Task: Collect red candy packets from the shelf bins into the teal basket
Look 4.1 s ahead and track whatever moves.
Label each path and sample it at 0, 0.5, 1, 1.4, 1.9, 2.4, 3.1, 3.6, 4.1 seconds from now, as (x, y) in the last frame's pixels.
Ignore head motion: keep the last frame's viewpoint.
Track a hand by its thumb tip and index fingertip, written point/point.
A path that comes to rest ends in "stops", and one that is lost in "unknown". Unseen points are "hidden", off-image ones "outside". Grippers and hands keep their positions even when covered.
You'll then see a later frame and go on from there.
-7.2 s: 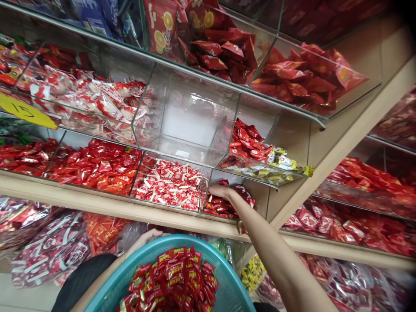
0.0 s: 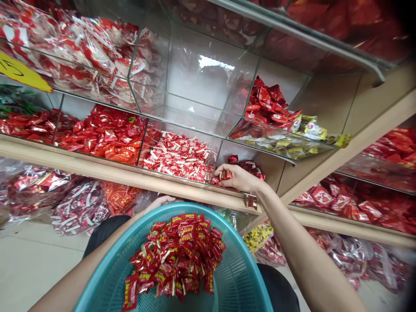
red candy packet: (225, 175) (218, 173) (223, 245) (216, 279) (216, 277) (213, 272) hidden hidden hidden
right hand: (221, 184)/(216, 177) (215, 183)/(214, 177) (222, 251)/(214, 240) (223, 288)/(212, 283) (221, 285)/(215, 283) (223, 274)/(210, 260) (221, 281)/(217, 272) (224, 272)/(217, 272) outside

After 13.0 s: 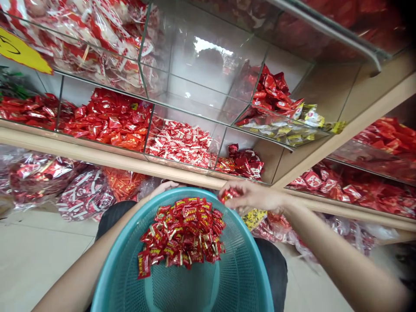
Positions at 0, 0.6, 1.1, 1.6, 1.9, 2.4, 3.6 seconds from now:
red candy packet: (227, 196) (189, 222) hidden hidden hidden hidden hidden
right hand: (224, 206)/(220, 199) (190, 238)/(187, 234) (210, 230)/(207, 226) (204, 237)/(204, 238) (204, 238)/(205, 241) (210, 240)/(208, 242) (167, 258)/(164, 238)

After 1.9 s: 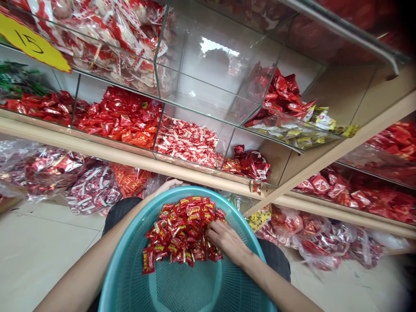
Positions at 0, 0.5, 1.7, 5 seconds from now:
right hand: (209, 236)/(210, 240) (215, 238)/(212, 241) (173, 253)/(170, 234) (189, 220)/(190, 210)

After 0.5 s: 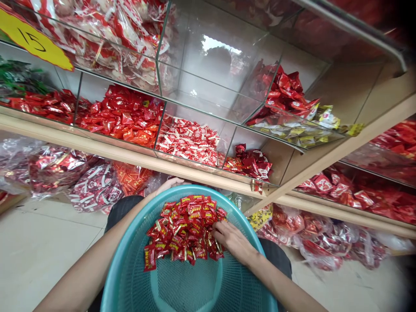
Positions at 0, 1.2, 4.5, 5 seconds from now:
right hand: (216, 237)/(213, 239) (174, 251)/(171, 232) (190, 218)/(191, 209) (235, 250)/(234, 238)

